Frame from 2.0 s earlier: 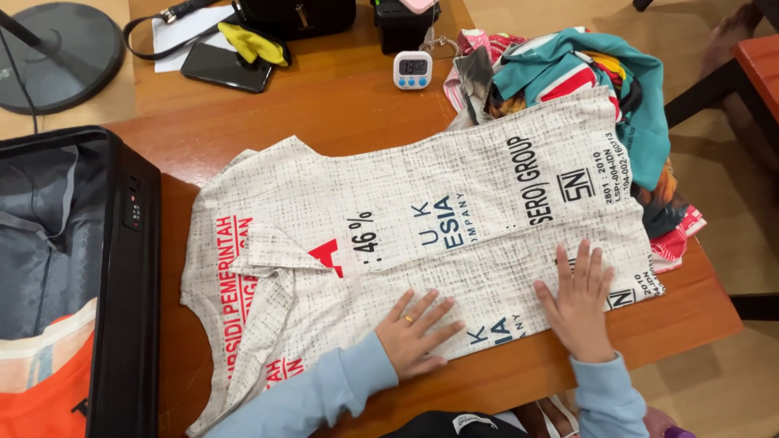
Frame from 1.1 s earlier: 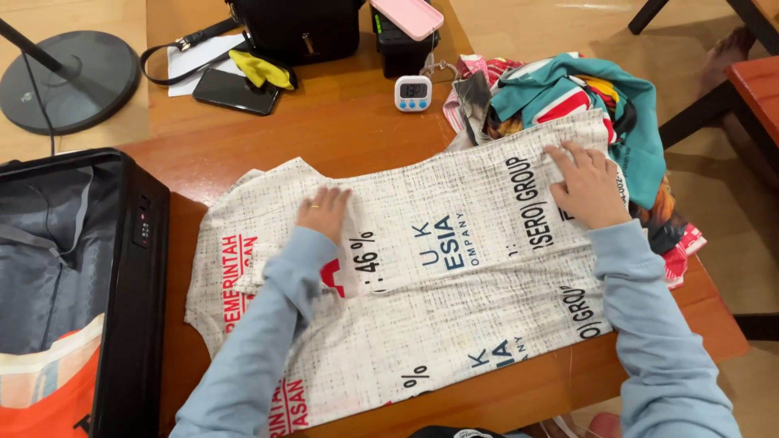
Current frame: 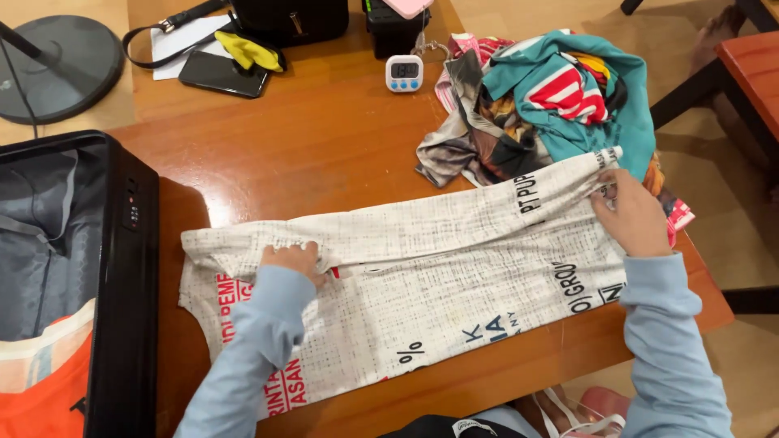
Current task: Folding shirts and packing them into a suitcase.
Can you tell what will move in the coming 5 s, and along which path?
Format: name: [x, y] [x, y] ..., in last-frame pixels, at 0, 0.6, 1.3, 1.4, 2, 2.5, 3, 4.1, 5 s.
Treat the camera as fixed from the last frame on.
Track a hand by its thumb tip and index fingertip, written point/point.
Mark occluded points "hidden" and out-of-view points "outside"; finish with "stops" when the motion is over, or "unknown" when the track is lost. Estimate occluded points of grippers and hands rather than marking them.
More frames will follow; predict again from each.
white printed T-shirt: [408, 282] [412, 264] [409, 267] [413, 265] [414, 269] [409, 268] [411, 277] [416, 304] [416, 304]
left hand: [327, 279]/[311, 250] [312, 197]/[314, 182] [370, 292]/[367, 268] [405, 315]/[406, 273] [414, 352]/[423, 300] [384, 265]/[391, 246] [310, 219]/[303, 199] [297, 330]/[298, 313] [307, 333]/[307, 319]
right hand: [596, 193]/[608, 183] [606, 149]/[622, 113] [595, 210]/[606, 180] [529, 261]/[538, 225] [568, 290]/[586, 252] [567, 163]/[563, 131] [575, 144]/[570, 134] [638, 212]/[649, 178] [634, 207]/[632, 186]

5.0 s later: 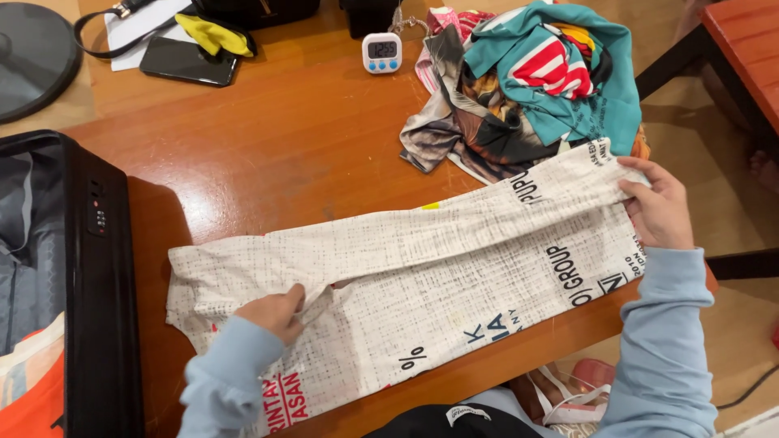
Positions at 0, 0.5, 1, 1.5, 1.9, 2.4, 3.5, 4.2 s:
white printed T-shirt: [408, 290] [411, 290] [421, 258] [428, 243] [430, 234] stops
left hand: [298, 324]/[297, 310] [283, 231]/[273, 215] [265, 211]/[260, 205] [231, 288]/[243, 251] [223, 268]/[221, 257] [228, 257]/[220, 241] [235, 253]/[221, 237] [241, 282]/[241, 243]
right hand: [621, 183]/[620, 163] [600, 165]/[605, 144] [630, 130]/[639, 122] [461, 233]/[449, 210] [322, 292]/[303, 273] [332, 218]/[328, 181] [339, 231]/[309, 190] [338, 230]/[309, 199]

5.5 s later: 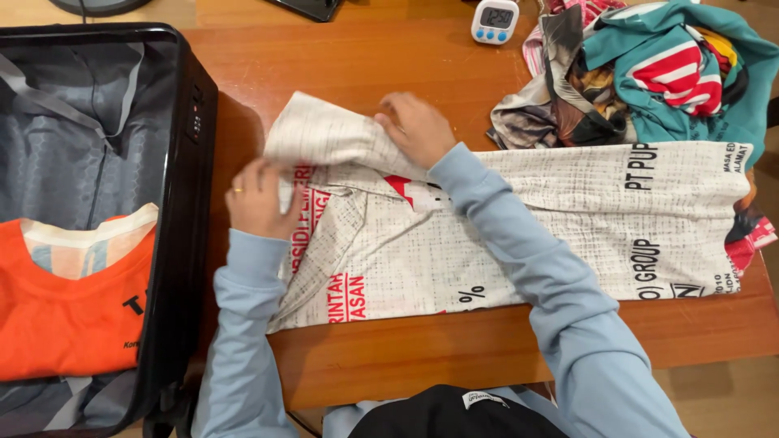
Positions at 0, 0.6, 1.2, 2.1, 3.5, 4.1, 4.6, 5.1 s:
left hand: [307, 195]/[289, 168] [368, 191]/[336, 195] [347, 172]/[333, 131] [329, 223]/[323, 209] [338, 239]/[329, 222] [320, 286]/[312, 263] [328, 294]/[322, 262] [388, 306]/[382, 250]
right hand: [376, 123]/[381, 117] [374, 184]/[376, 170] [371, 154]/[377, 142] [405, 229]/[390, 212] [410, 237]/[394, 211] [405, 277]/[387, 244] [411, 287]/[402, 252] [403, 301]/[386, 260]

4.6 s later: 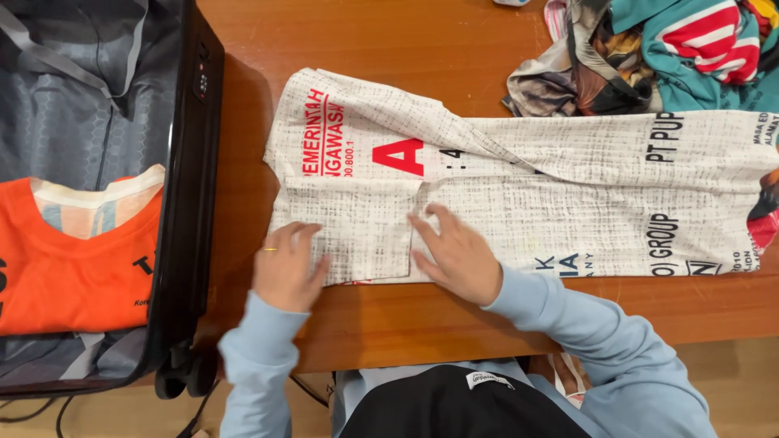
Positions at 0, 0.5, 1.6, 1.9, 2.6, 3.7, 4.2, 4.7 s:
white printed T-shirt: [514, 195] [513, 191] [514, 194] [513, 201] [501, 204] stops
left hand: [328, 261]/[322, 228] [389, 275]/[384, 218] [327, 101]/[331, 91] [320, 212]/[317, 196] [351, 231]/[365, 190] [464, 198]/[469, 187] [474, 215]/[482, 160] [473, 220]/[485, 203]
right hand: [412, 255]/[403, 221] [403, 270]/[388, 229] [528, 169]/[529, 160] [532, 188]/[531, 179] [642, 196]/[649, 155] [749, 195]/[778, 169] [597, 163]/[629, 124] [654, 135]/[689, 105]

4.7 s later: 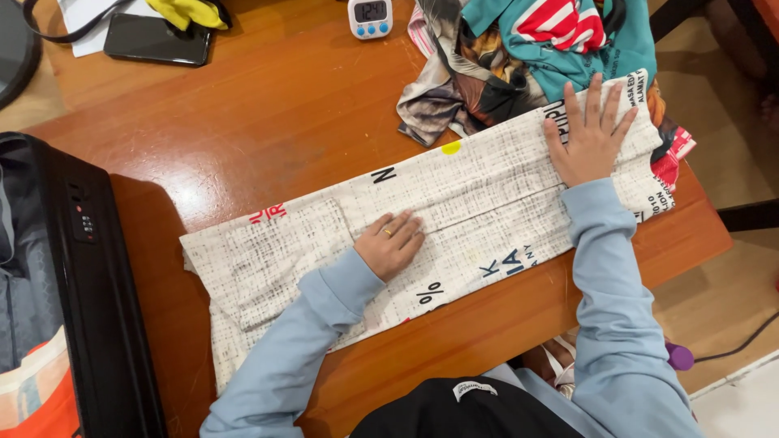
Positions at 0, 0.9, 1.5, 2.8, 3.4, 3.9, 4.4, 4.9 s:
white printed T-shirt: [433, 227] [434, 230] [433, 231] [418, 247] [413, 251] [414, 249] [417, 250] [424, 244]
left hand: [414, 249]/[420, 230] [407, 244]/[403, 235] [403, 237]/[399, 202] [344, 233]/[339, 203] [345, 242]/[344, 197] [363, 239]/[359, 183] [409, 274]/[426, 241] [433, 183]/[445, 181]
right hand: [546, 120]/[566, 84] [545, 126]/[565, 91] [581, 118]/[610, 87] [624, 156]/[637, 172] [638, 156]/[643, 166] [632, 155]/[640, 170] [641, 157]/[648, 170] [618, 168]/[622, 158]

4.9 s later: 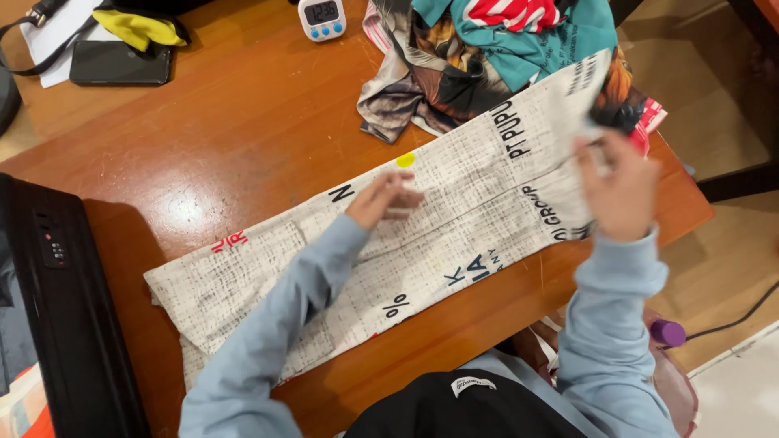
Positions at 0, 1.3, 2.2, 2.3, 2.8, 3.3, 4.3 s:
white printed T-shirt: [396, 243] [348, 267] [347, 267] [348, 267] [355, 273] [407, 250] [369, 258]
left hand: [398, 182]/[413, 178] [412, 175]/[405, 148] [450, 230]/[457, 182] [451, 233]/[456, 182] [475, 172]/[496, 158] [481, 147]/[503, 129] [366, 174]/[355, 162]
right hand: [574, 150]/[578, 140] [455, 281]/[453, 273] [436, 276]/[457, 226] [441, 284]/[459, 232] [516, 255]/[537, 239] [563, 227]/[582, 219] [420, 316]/[424, 287]

